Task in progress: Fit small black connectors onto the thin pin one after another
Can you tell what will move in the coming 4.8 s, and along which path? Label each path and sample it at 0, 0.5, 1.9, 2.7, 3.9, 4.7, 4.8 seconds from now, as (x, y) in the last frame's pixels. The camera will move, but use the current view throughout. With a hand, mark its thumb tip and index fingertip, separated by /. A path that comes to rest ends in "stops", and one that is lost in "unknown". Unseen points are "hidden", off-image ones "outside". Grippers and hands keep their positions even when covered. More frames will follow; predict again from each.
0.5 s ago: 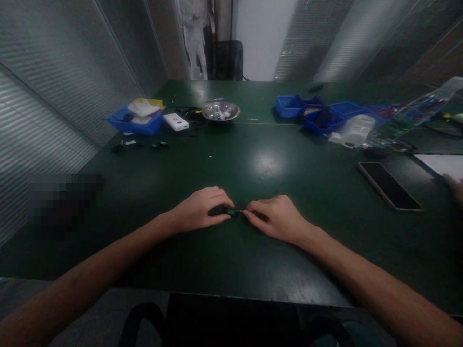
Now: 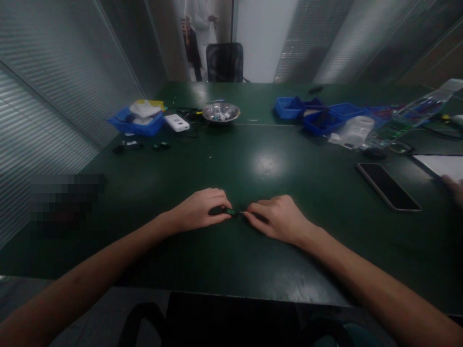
small black connector: (230, 212) (230, 212) hidden (155, 156) (149, 158) stops
thin metal pin: (242, 213) (239, 213) (245, 198) (245, 202) stops
left hand: (229, 218)/(231, 213) (228, 217)/(230, 213) (222, 311)/(228, 300) (158, 161)/(150, 157) (139, 154)/(137, 151) (151, 155)/(147, 152) (152, 155)/(148, 153)
right hand: (248, 215)/(253, 218) (245, 216)/(248, 217) (251, 201)/(251, 206) (252, 205)/(251, 209) stops

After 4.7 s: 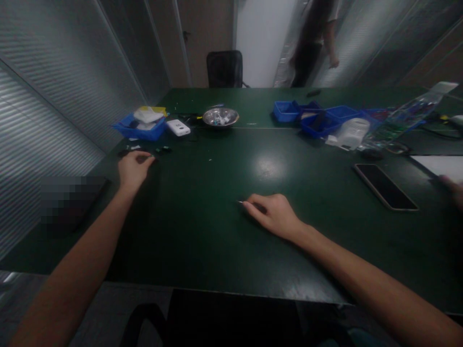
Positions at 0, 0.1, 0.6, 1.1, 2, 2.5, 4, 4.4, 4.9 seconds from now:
small black connector: (153, 161) (153, 161) (153, 161) (153, 161) (159, 164) (208, 188) (229, 210) (228, 209) (227, 213)
thin metal pin: (241, 202) (241, 202) (241, 202) (241, 203) (241, 203) (241, 203) (237, 210) stops
left hand: (153, 158)/(150, 156) (155, 159)/(151, 156) (154, 160)/(150, 157) (153, 162)/(149, 158) (160, 164)/(158, 161) (207, 188)/(206, 187) (231, 217)/(234, 212) (231, 217)/(233, 212) (224, 218)/(232, 214)
right hand: (247, 205)/(247, 209) (247, 205)/(247, 210) (247, 205)/(248, 210) (247, 206)/(248, 211) (246, 207)/(249, 211) (246, 206)/(248, 211) (241, 212)/(245, 216) stops

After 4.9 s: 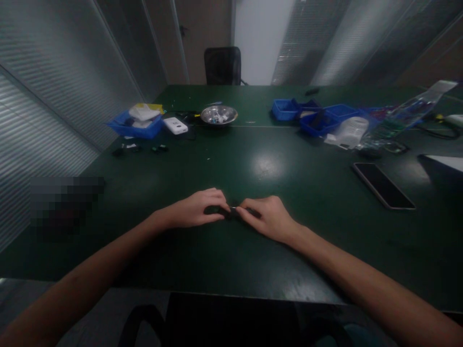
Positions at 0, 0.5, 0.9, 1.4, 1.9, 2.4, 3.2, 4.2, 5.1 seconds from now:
small black connector: (226, 214) (160, 164) (145, 161) stops
left hand: (224, 219)/(231, 216) (158, 168)/(160, 162) (138, 169)/(140, 158) (131, 168)/(128, 167) (136, 160)/(132, 158) (134, 160)/(133, 155) (147, 162)/(141, 159) (147, 163)/(142, 158) unknown

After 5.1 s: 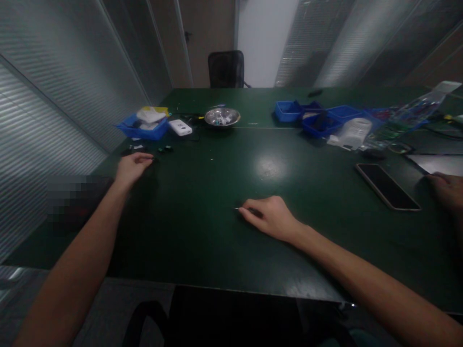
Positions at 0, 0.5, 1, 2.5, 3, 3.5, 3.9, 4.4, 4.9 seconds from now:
small black connector: (153, 161) (154, 161) (153, 162) (227, 207) (229, 209) (231, 210) (205, 196) (153, 163) (154, 166)

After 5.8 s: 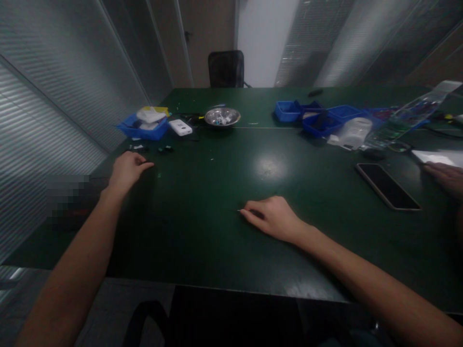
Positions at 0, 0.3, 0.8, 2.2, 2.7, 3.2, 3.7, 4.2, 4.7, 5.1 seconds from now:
left hand: (154, 165)/(146, 163) (148, 164)/(146, 162) (148, 162)/(146, 157) (167, 180)/(163, 178) (167, 182)/(166, 180) (161, 176)/(155, 174) (155, 177)/(150, 174) (146, 159)/(142, 151) (142, 155)/(136, 151) (145, 158)/(142, 155)

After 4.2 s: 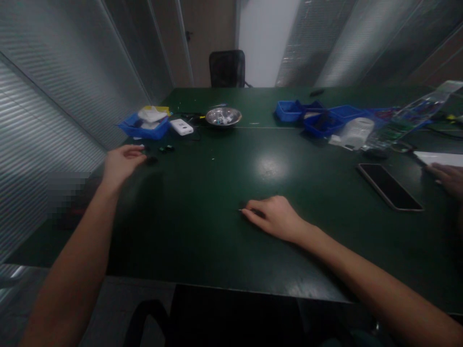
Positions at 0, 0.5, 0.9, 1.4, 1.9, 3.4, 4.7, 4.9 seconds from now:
left hand: (147, 158)/(143, 150) (143, 155)/(137, 150) (146, 157)/(143, 154) (152, 157)/(149, 154) (154, 160)/(151, 156) stops

